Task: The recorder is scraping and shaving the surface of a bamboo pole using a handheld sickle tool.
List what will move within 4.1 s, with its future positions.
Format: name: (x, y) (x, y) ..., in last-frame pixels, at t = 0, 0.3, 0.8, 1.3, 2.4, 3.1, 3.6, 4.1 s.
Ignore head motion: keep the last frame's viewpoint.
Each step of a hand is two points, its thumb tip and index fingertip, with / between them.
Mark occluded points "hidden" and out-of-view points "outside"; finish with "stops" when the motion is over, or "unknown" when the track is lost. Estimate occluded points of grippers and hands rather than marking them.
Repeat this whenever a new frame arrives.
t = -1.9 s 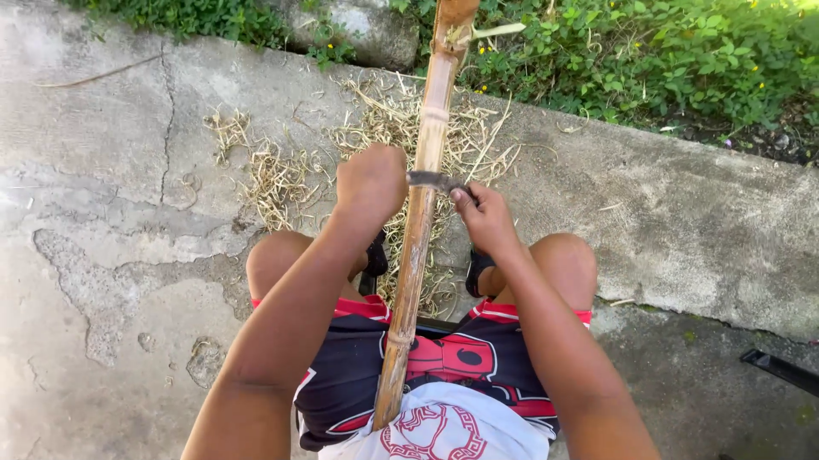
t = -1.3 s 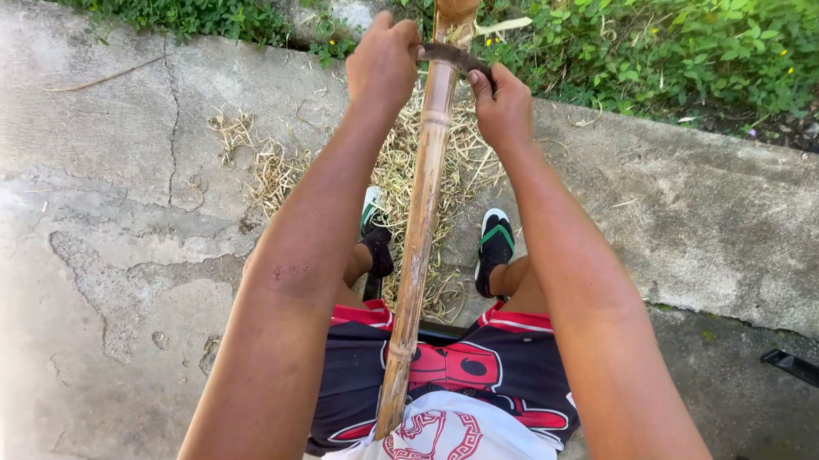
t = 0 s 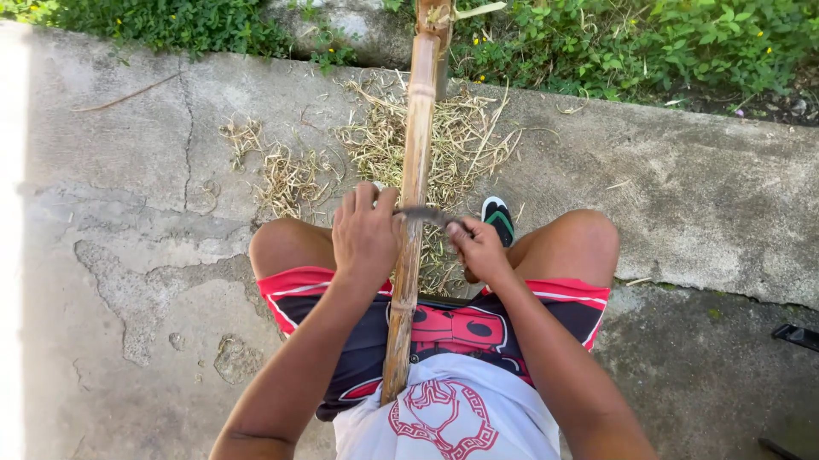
curved metal sickle: (442, 218) (451, 181) (452, 162) (450, 72) (448, 103) (446, 128) (449, 189) (448, 72)
long bamboo pole: (413, 194) (417, 187) (426, 181) stops
left hand: (402, 228)/(395, 215) (437, 250)/(399, 221) (443, 235)/(417, 225) (413, 65)/(408, 72) (415, 96)/(407, 99) (412, 121)/(401, 131) (405, 184)/(401, 192) (416, 61)/(408, 65)
right hand: (450, 227)/(452, 242) (468, 198)/(462, 214) (459, 171)/(468, 189) (457, 80)/(471, 96) (458, 109)/(471, 123) (453, 135)/(472, 149) (457, 196)/(468, 203) (458, 79)/(475, 95)

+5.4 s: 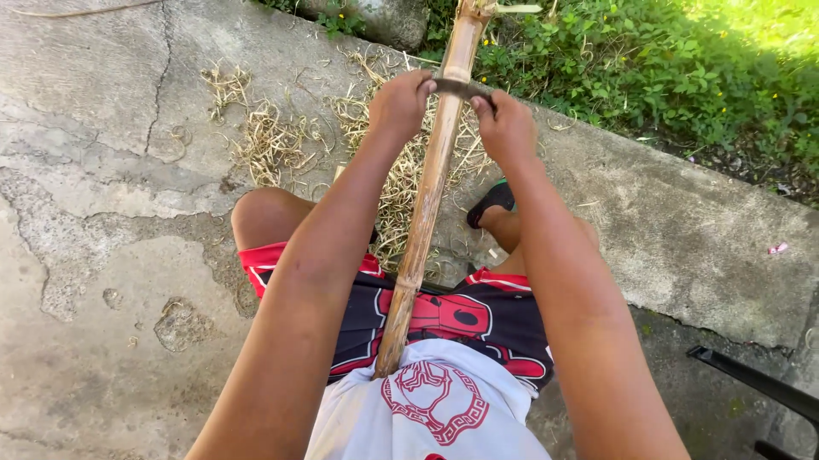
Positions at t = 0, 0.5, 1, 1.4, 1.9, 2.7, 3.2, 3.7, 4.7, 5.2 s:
curved metal sickle: (470, 89) (457, 141) (450, 193) (472, 84) (462, 152) (464, 151) (463, 157) (445, 266) (461, 135) (452, 237)
left hand: (430, 81)/(432, 89) (420, 129)/(421, 133) (411, 187)/(404, 194) (445, 62)/(438, 64) (430, 135)/(426, 135) (426, 134)/(418, 150) (426, 144)/(420, 148) (408, 263)/(398, 272) (426, 128)/(423, 145) (413, 235)/(410, 241)
right hand: (476, 98)/(485, 116) (462, 148)/(478, 163) (456, 201)/(473, 211) (475, 95)/(478, 117) (466, 161)/(477, 177) (473, 157)/(483, 172) (467, 162)/(485, 177) (456, 266)/(467, 276) (464, 140)/(484, 157) (460, 243)/(473, 253)

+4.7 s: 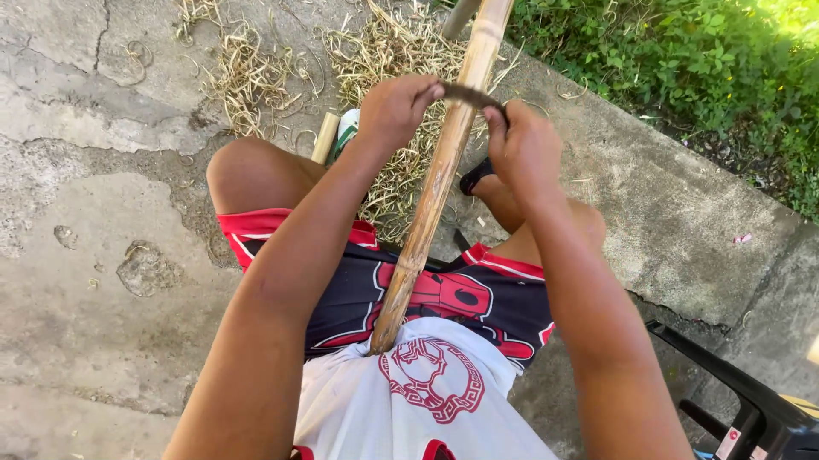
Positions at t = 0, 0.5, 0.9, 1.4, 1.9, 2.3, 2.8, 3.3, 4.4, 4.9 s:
curved metal sickle: (480, 100) (456, 213) (497, 74) (472, 182) (487, 147) (502, 29) (471, 118) (463, 212) (464, 198) (498, 40)
left hand: (441, 85)/(433, 103) (416, 208)/(410, 212) (462, 57)/(458, 59) (436, 169)/(433, 167) (448, 131)/(442, 139) (464, 14)/(466, 7) (436, 109)/(434, 115) (418, 206)/(411, 213) (421, 196)/(412, 203) (466, 34)/(469, 25)
right hand: (485, 107)/(504, 129) (465, 222)/(477, 231) (507, 86)/(520, 107) (479, 191)/(497, 207) (496, 158)/(503, 174) (509, 40)/(522, 64) (477, 127)/(500, 145) (470, 222)/(481, 234) (475, 197)/(491, 207) (508, 51)/(529, 71)

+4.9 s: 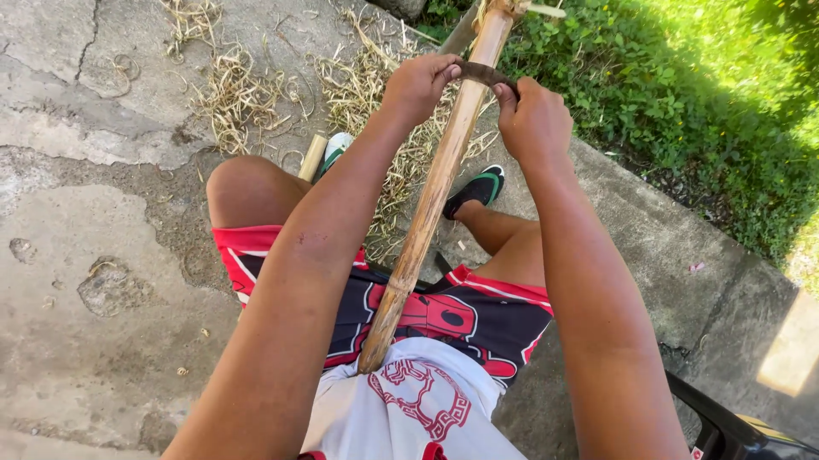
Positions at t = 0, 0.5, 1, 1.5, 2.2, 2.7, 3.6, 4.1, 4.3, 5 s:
curved metal sickle: (489, 75) (460, 182) (471, 167) (474, 93) (442, 262) (481, 108) (472, 127) (479, 84) (472, 119) (434, 207)
left hand: (459, 68)/(462, 60) (426, 172)/(427, 164) (432, 156)/(425, 165) (444, 88)/(444, 78) (407, 246)/(403, 247) (457, 86)/(446, 83) (446, 102)/(433, 108) (458, 59)/(440, 58) (448, 95)/(430, 93) (396, 196)/(384, 202)
right hand: (498, 86)/(517, 105) (466, 194)/(485, 208) (480, 179)/(491, 195) (481, 105)/(503, 121) (456, 265)/(473, 280) (491, 120)/(500, 139) (478, 138)/(477, 152) (482, 95)/(479, 115) (474, 127)/(469, 143) (438, 212)/(447, 222)

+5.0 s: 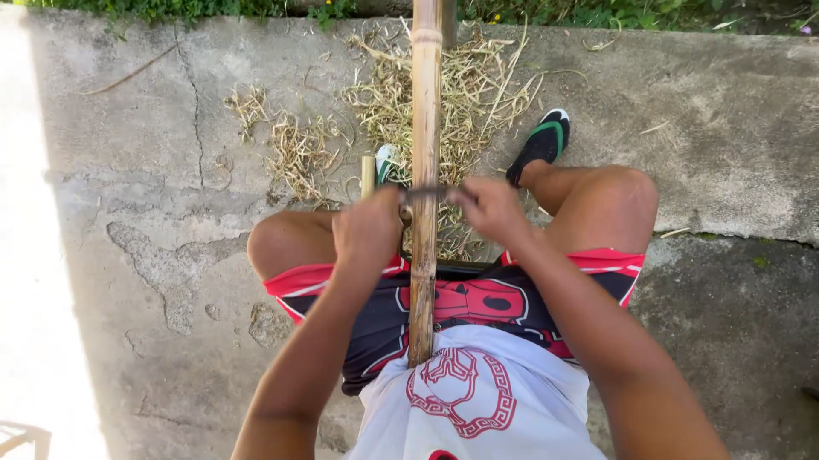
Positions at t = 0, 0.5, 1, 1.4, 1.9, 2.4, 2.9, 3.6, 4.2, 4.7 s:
curved metal sickle: (443, 193) (442, 85) (446, 170) (439, 236) (442, 127) (443, 264) (493, 145) (476, 109) outside outside
left hand: (395, 198)/(392, 206) (397, 71)/(387, 89) (403, 168)/(393, 171) (397, 249)/(392, 258) (396, 123)/(392, 134) (403, 276)/(394, 284) (445, 222)/(417, 190) (442, 204)/(444, 201) outside outside
right hand: (450, 195)/(470, 201) (449, 93)/(461, 113) (451, 176)/(470, 184) (451, 238)/(473, 241) (448, 135)/(469, 150) (451, 268)/(472, 266) (512, 173)/(502, 193) (490, 125)/(492, 148) outside/(475, 7) outside/(481, 0)

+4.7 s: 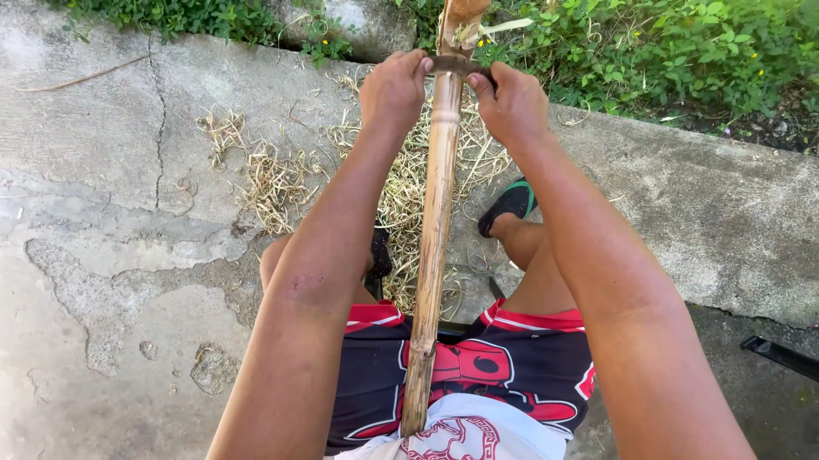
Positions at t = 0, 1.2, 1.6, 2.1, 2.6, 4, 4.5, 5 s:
curved metal sickle: (466, 66) (462, 88) (464, 163) (463, 230) (468, 105) (459, 236) (454, 230) (458, 186)
left hand: (428, 55)/(426, 59) (426, 78)/(420, 92) (431, 151)/(417, 165) (418, 229)/(416, 236) (441, 89)/(430, 94) (418, 235)/(419, 242) (416, 225)/(414, 231) (416, 186)/(418, 189)
right hand: (470, 75)/(495, 90) (469, 95)/(489, 113) (468, 171)/(487, 186) (471, 235)/(486, 250) (475, 114)/(484, 134) (468, 243)/(482, 251) (460, 238)/(482, 247) (463, 196)/(483, 207)

